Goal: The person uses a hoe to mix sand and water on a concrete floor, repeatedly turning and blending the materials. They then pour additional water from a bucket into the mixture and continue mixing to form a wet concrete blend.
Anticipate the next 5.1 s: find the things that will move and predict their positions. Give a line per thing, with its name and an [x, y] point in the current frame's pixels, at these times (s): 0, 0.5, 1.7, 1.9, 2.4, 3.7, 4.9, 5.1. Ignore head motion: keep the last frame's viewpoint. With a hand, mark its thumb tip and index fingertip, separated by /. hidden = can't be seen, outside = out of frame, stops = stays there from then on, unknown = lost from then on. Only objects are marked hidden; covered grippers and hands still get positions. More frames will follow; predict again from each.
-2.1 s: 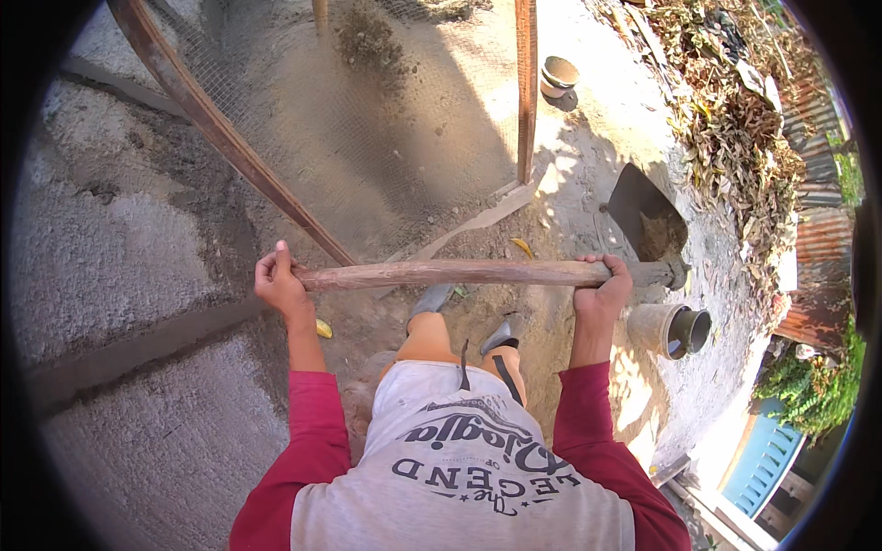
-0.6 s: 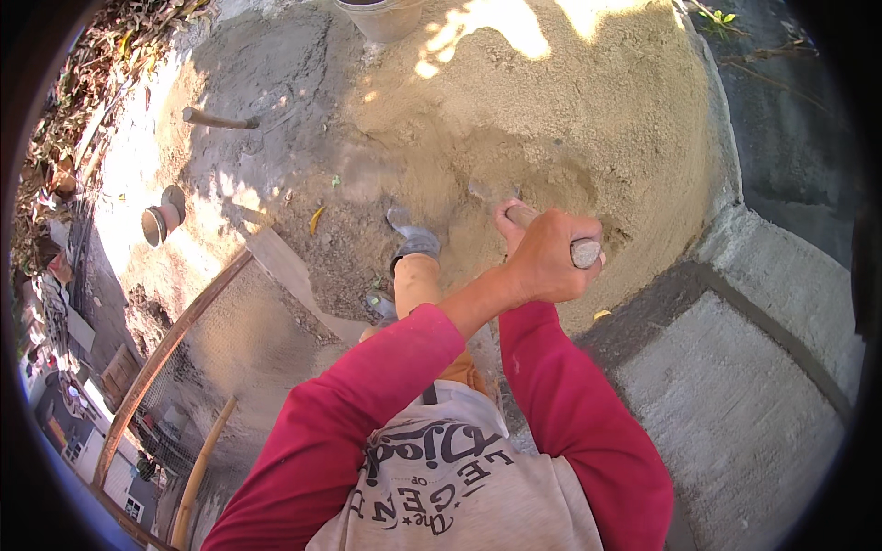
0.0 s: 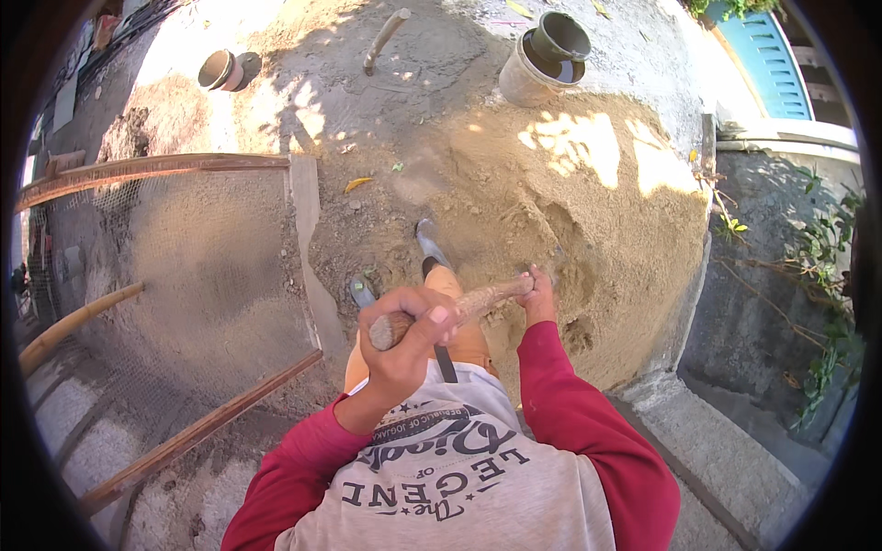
hoe with wooden handle: [493, 293] [176, 402] [483, 288] [506, 261] [560, 270] [138, 396] [502, 277] [547, 280]
left hand: [439, 314]/[431, 333] outside [530, 229]/[518, 240] [563, 251]/[551, 256] [636, 286]/[618, 285] [227, 525]/[235, 517] [560, 236]/[547, 238] [591, 265]/[576, 263]
right hand: [529, 266]/[527, 269] [180, 276]/[185, 274] [465, 301]/[461, 300] [475, 296]/[471, 294] [531, 283]/[529, 281] [100, 287]/[104, 285] [483, 286]/[481, 284] [508, 266]/[507, 266]

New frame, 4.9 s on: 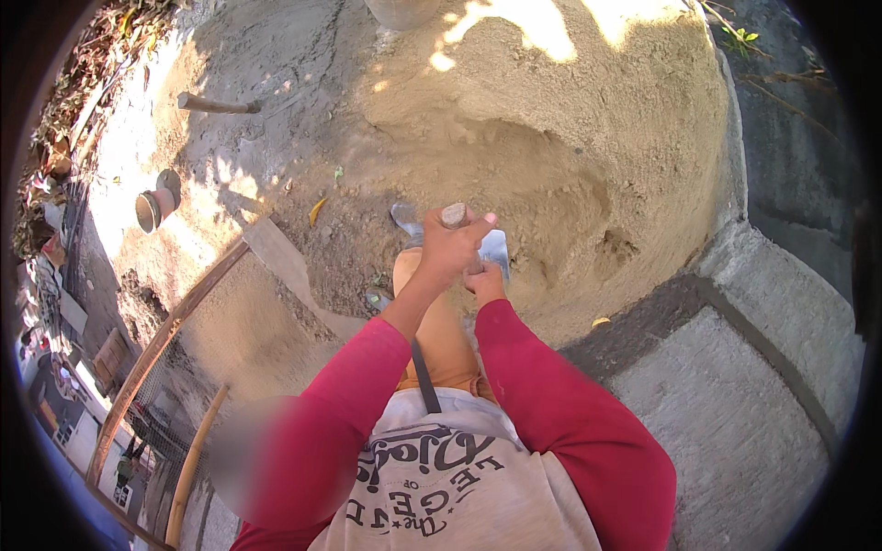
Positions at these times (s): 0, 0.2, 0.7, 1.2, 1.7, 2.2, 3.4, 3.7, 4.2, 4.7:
hoe with wooden handle: [474, 262] [528, 243] [484, 327] [289, 468] [251, 547] [303, 403] [506, 283] [451, 302] [269, 467] [243, 548]
left hand: [492, 215]/[475, 231] [555, 238]/[529, 246] [460, 389]/[447, 407] outside outside [274, 510]/[289, 506] [543, 277]/[521, 286] [394, 384]/[398, 396] outside outside
right hand: [478, 254]/[475, 253] [492, 224]/[489, 225] [504, 236]/[502, 240] [281, 342]/[285, 344] [185, 512]/[185, 509] [335, 251]/[340, 257] [495, 242]/[497, 238] [498, 235]/[497, 238] [259, 347]/[264, 345] [177, 510]/[177, 507]

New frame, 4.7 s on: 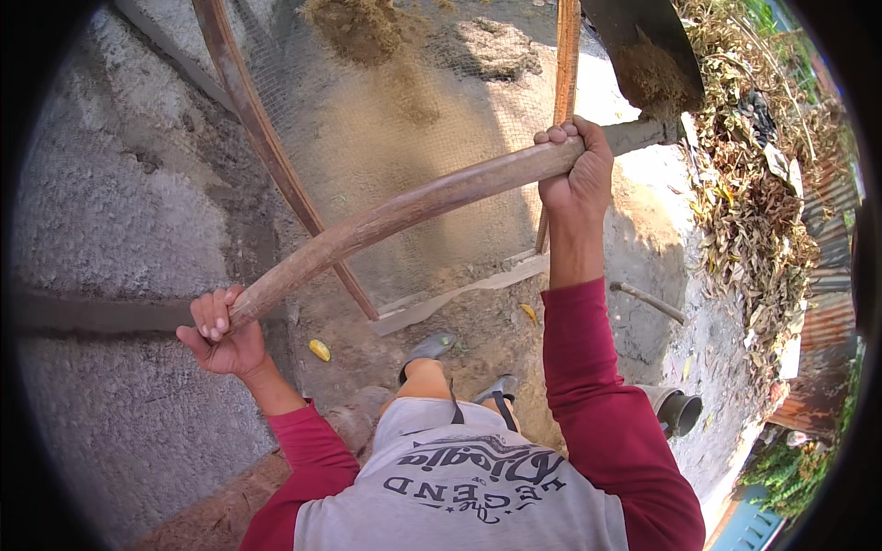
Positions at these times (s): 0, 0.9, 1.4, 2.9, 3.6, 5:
hoe with wooden handle: [475, 182] [514, 444] [536, 443] [467, 192] [533, 421] [619, 499]
left hand: [177, 329]/[204, 340] [600, 443]/[593, 443] [563, 479]/[561, 474] [160, 380]/[184, 370] [480, 377]/[474, 355] [656, 502]/[651, 492]
right hand: [580, 118]/[580, 125] [473, 449]/[470, 445] [500, 431]/[501, 431] [557, 135]/[557, 142] [554, 430]/[549, 437] [616, 483]/[612, 477]

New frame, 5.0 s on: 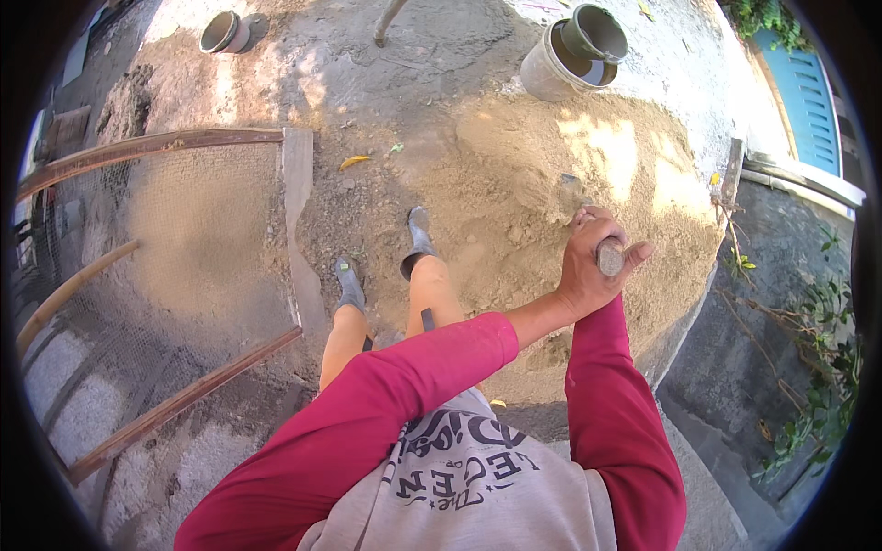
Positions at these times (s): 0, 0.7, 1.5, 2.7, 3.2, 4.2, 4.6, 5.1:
hoe with wooden handle: [608, 256] [134, 404] [278, 332] [536, 253] [524, 296] [123, 448] [263, 320] [453, 282]
left hand: [651, 256]/[627, 240] outside/[168, 548] [210, 421]/[221, 421] [584, 294]/[574, 287] [567, 350]/[538, 357] [230, 532]/[224, 519] [228, 418]/[236, 417] [350, 382]/[337, 370]
right hand: [600, 216]/[590, 211] [148, 261]/[156, 255] [349, 217]/[352, 220] [547, 270]/[537, 257] [533, 279]/[529, 281] [65, 357]/[67, 355] [274, 242]/[278, 244] [501, 222]/[512, 230]

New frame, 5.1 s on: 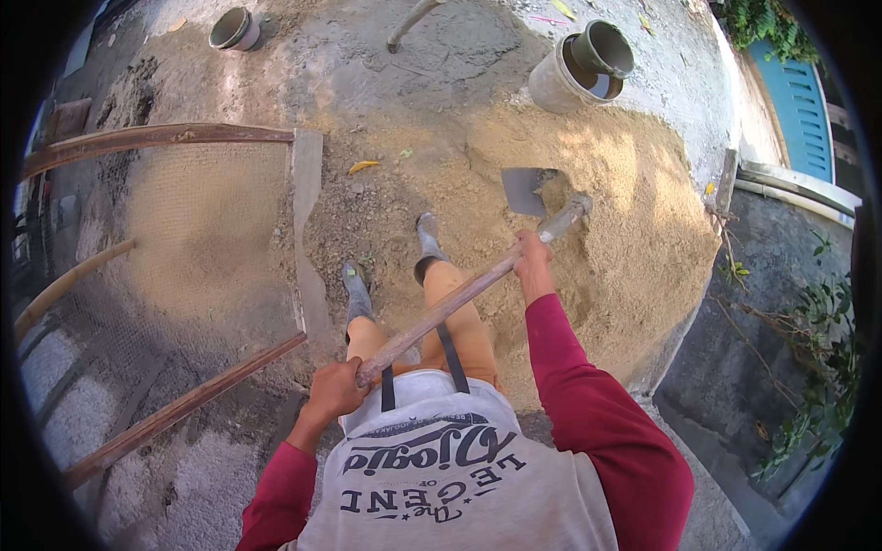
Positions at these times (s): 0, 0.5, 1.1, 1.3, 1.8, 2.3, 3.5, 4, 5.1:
hoe with wooden handle: [475, 287] [542, 199] [586, 256] [609, 257] [312, 314] [130, 473] [479, 198] [519, 202] [255, 309]
left hand: [371, 385]/[357, 373] [530, 294]/[525, 297] [625, 314]/[612, 288] [686, 305]/[656, 296] [165, 463]/[189, 455] outside/[237, 546] [445, 348]/[433, 333] [533, 279]/[524, 280] [135, 467]/[161, 455]
right hand: [519, 230]/[528, 239] [532, 205]/[552, 190] [576, 239]/[572, 240] [609, 256]/[601, 257] [420, 204]/[422, 202] [58, 358]/[55, 345] [487, 126]/[501, 114] [512, 217]/[521, 205] [368, 184]/[372, 183]

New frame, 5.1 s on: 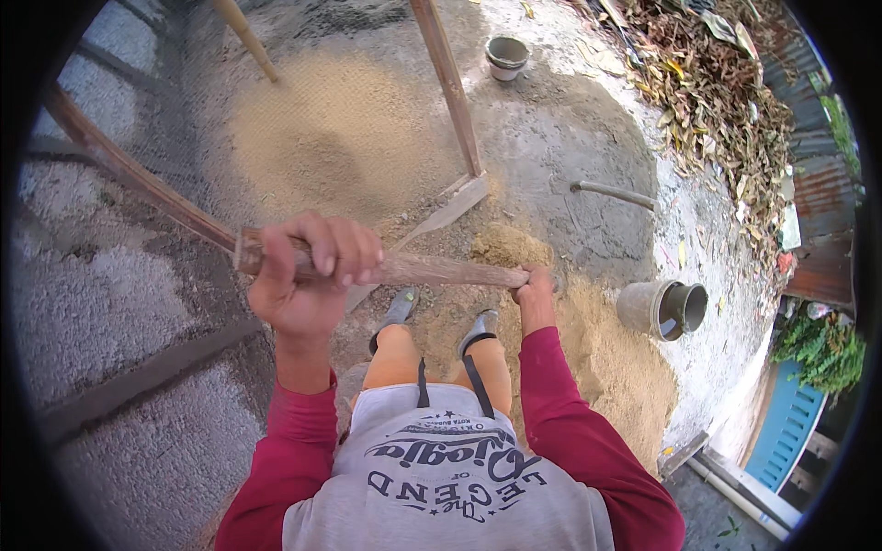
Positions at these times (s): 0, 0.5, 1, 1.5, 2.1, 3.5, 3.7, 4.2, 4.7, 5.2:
hoe with wooden handle: [448, 270] [201, 191] [454, 328] [529, 370] [596, 315] [613, 402] [577, 359] [229, 209] [407, 273] [505, 383]
left hand: [266, 252]/[325, 286] [140, 423]/[140, 388] [323, 314]/[306, 321] [482, 401]/[475, 389] [593, 345]/[590, 342] [659, 398]/[646, 399] [627, 331]/[616, 343] [119, 468]/[115, 433] [216, 314]/[223, 323] [432, 411]/[424, 401]
right hand: [528, 264]/[529, 266] [344, 22]/[352, 19] [536, 300]/[541, 306] [534, 355]/[538, 358] [601, 289]/[614, 281] [588, 394]/[585, 391] [583, 365]/[580, 364] [351, 96]/[360, 93] [495, 222]/[500, 221] [539, 364]/[541, 370]

